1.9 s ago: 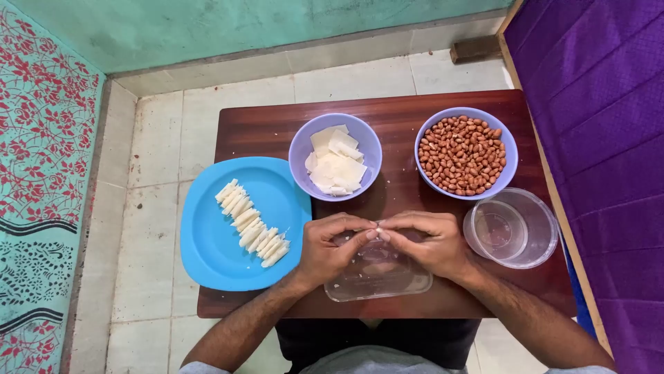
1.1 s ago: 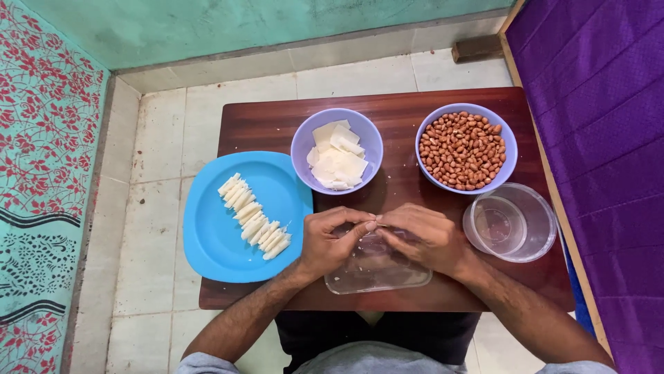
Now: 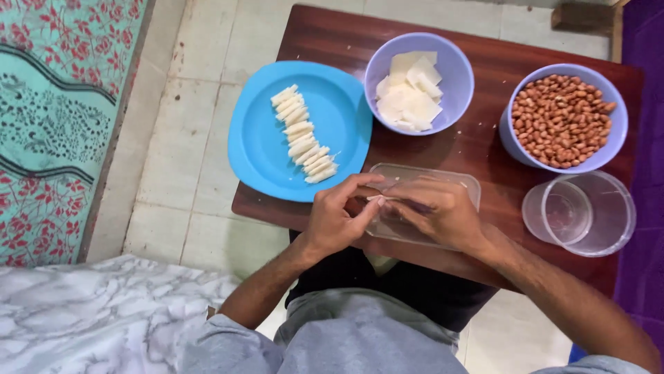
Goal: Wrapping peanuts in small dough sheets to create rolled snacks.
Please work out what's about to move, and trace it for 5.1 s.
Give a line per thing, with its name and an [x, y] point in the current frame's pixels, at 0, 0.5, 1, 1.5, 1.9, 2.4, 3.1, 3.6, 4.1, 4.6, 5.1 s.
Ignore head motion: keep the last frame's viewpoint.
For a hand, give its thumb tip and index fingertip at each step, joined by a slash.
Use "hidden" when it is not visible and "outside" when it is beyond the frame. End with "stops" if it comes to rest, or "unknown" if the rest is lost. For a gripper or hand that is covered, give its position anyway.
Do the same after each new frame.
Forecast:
small rolled dough snack: [378, 198] [331, 163] [294, 135] [295, 135] [295, 133] hidden hidden hidden hidden hidden hidden
small squarish white dough sheet: [409, 106] [409, 106] [409, 106] [409, 106] [409, 106] hidden hidden hidden [409, 75] [405, 67] [418, 75]
oblong white dough sheet: [411, 62] [411, 62] [411, 62] [411, 62] [411, 62] hidden hidden hidden [397, 61] [387, 63] [391, 68]
left hand: [383, 199]/[386, 180] [279, 151]/[281, 147] [289, 149]/[289, 145] [289, 147]/[288, 146] [285, 144]/[287, 141] [313, 129]/[316, 130] [397, 84]/[399, 74] [391, 78]/[400, 81] [395, 53]/[402, 37] [384, 56]/[391, 40] [411, 36]/[404, 39]
right hand: [390, 204]/[386, 199] [322, 151]/[321, 147] [308, 129]/[303, 128] [306, 131]/[307, 132] [306, 124]/[302, 129] [389, 73]/[370, 74] [434, 91]/[419, 78] [454, 50]/[442, 30] [439, 86]/[414, 87] [430, 78]/[424, 85] [411, 87]/[420, 65]

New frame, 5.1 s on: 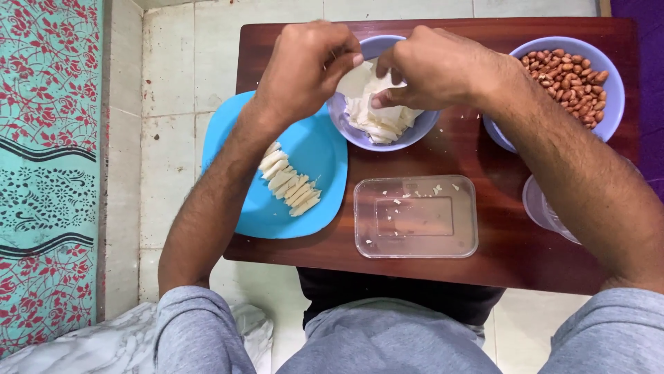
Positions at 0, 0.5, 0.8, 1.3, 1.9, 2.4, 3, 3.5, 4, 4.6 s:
small squarish white dough sheet: [380, 89] [381, 100] [389, 104] [420, 139] [441, 176] [453, 159] [448, 175] [447, 179] [439, 182] [443, 172]
oblong white dough sheet: [354, 80] [349, 67] [374, 67] stops
left hand: [360, 55]/[352, 60] [351, 44]/[345, 52] [359, 59]/[365, 60] [415, 138]/[404, 146] [425, 173]/[433, 163] [446, 179]/[449, 164] [437, 185]/[430, 164] [429, 179]/[428, 171] [440, 174]/[435, 161] [419, 163]/[421, 157]
right hand: [374, 105]/[381, 76] [381, 83]/[380, 83] [387, 78]/[391, 87] [409, 135]/[414, 112] [450, 160]/[436, 154] [456, 177]/[461, 165] [439, 179]/[437, 162] [458, 159]/[447, 154] [437, 168]/[435, 153] [459, 159]/[468, 136]

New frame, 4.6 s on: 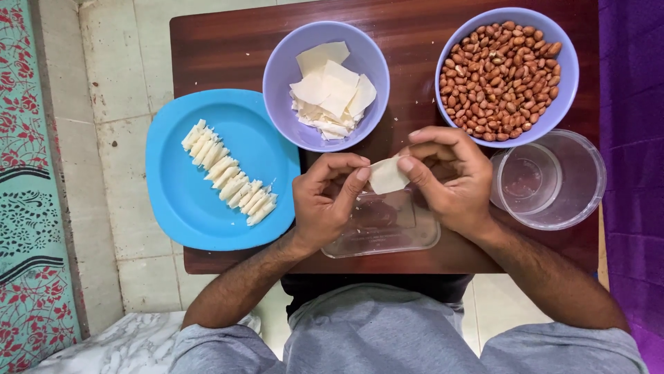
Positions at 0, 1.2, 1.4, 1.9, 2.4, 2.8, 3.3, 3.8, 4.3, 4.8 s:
small squarish white dough sheet: [388, 176] [390, 197] [390, 190] [389, 178] [388, 186] [384, 183] [385, 181] [376, 187] [382, 176] [374, 189]
left hand: [365, 167]/[366, 161] [383, 182]/[379, 167] [376, 175]/[376, 170] [368, 171]/[368, 167] [373, 171]/[375, 168] [380, 177]/[375, 161] [374, 172]/[371, 164] [377, 171]/[373, 165] [369, 171]/[363, 164] [369, 172]/[371, 165]
right hand: [406, 159]/[415, 133] [385, 175]/[379, 175] [391, 166]/[381, 162] [394, 162]/[388, 157] [386, 173]/[382, 169] [390, 169]/[386, 168] [398, 167]/[392, 159] [385, 176]/[383, 172] [381, 183]/[381, 168] [383, 180]/[379, 176]

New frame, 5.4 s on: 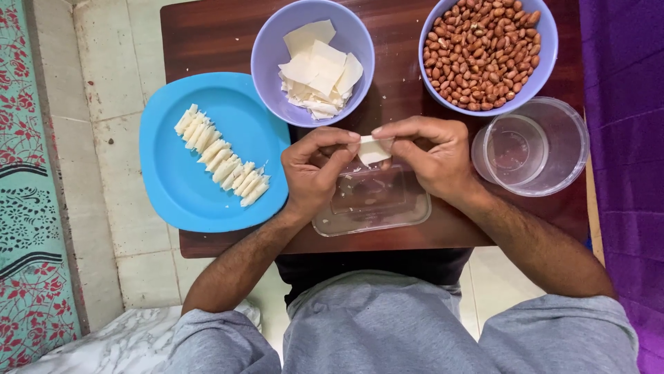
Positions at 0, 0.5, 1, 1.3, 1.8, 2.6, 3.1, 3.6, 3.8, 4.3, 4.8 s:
small squarish white dough sheet: [373, 150] [378, 158] [373, 148] [382, 167] [384, 206] [377, 201] [378, 197] [377, 193] stops
left hand: [355, 144]/[355, 136] [366, 153]/[362, 140] [358, 146]/[354, 133] [385, 170]/[384, 171] [376, 229]/[378, 216] [376, 240]/[373, 215] [375, 241]/[369, 213] [372, 239]/[369, 212] [372, 238]/[368, 212] [372, 234]/[372, 211] [392, 245]/[391, 204]
right hand: [388, 139]/[380, 132] [389, 144]/[383, 143] [381, 139]/[378, 130] [390, 161]/[382, 159] [394, 225]/[395, 220] [387, 222]/[386, 220] [387, 221]/[385, 215] [387, 221]/[385, 212] [385, 222]/[385, 212] [385, 219]/[383, 208] [389, 217]/[384, 199]

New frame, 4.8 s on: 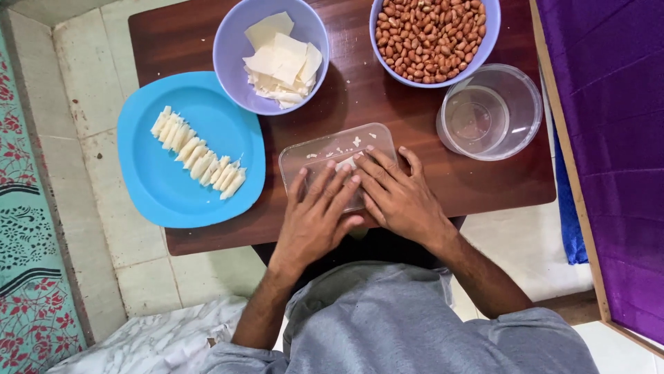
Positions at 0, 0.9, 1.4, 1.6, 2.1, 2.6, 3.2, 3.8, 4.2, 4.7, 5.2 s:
left hand: [366, 217]/[360, 178] [370, 210]/[354, 172] [367, 208]/[353, 172] [367, 208]/[353, 174] [369, 209]/[356, 176] [375, 220]/[374, 195] [401, 61]/[419, 26] [408, 27]/[428, 20] [425, 35]/outside [399, 12]/outside [381, 23]/[411, 8]
right hand: [361, 191]/[354, 174] [362, 183]/[356, 164] [364, 183]/[350, 162] [364, 183]/[352, 162] [368, 184]/[357, 164] [448, 83]/[431, 17] [454, 29]/[431, 15] [459, 15]/[448, 10] [459, 17]/[448, 22] [426, 67]/[418, 62] [457, 6]/[455, 15]

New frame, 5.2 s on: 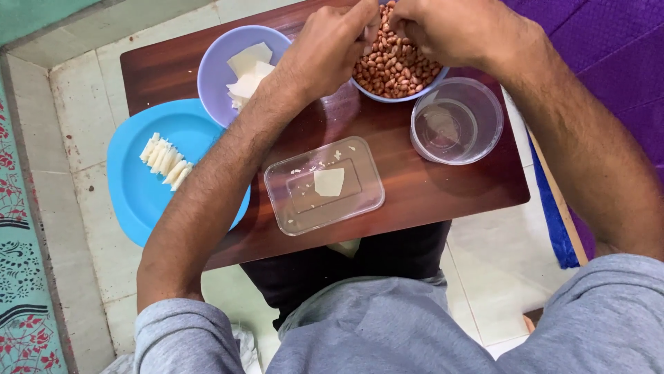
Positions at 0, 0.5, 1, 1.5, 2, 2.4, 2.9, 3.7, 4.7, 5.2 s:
left hand: [345, 47]/[369, 32] [362, 57]/[372, 30] [373, 78]/[373, 58] [371, 48]/[370, 46] [390, 65]/[373, 47] [382, 53]/[391, 47] [388, 55]/[374, 30] [367, 68]/[364, 60] [407, 137]/[396, 57] [389, 131]/[378, 56]
right hand: [414, 30]/[413, 37] [404, 75]/[401, 78] [422, 29]/[423, 33] [416, 76]/[413, 80] [419, 52]/[409, 58] [416, 55]/[405, 58] [395, 44]/[397, 44] [391, 44]/[385, 42] [395, 31]/[396, 65] unknown

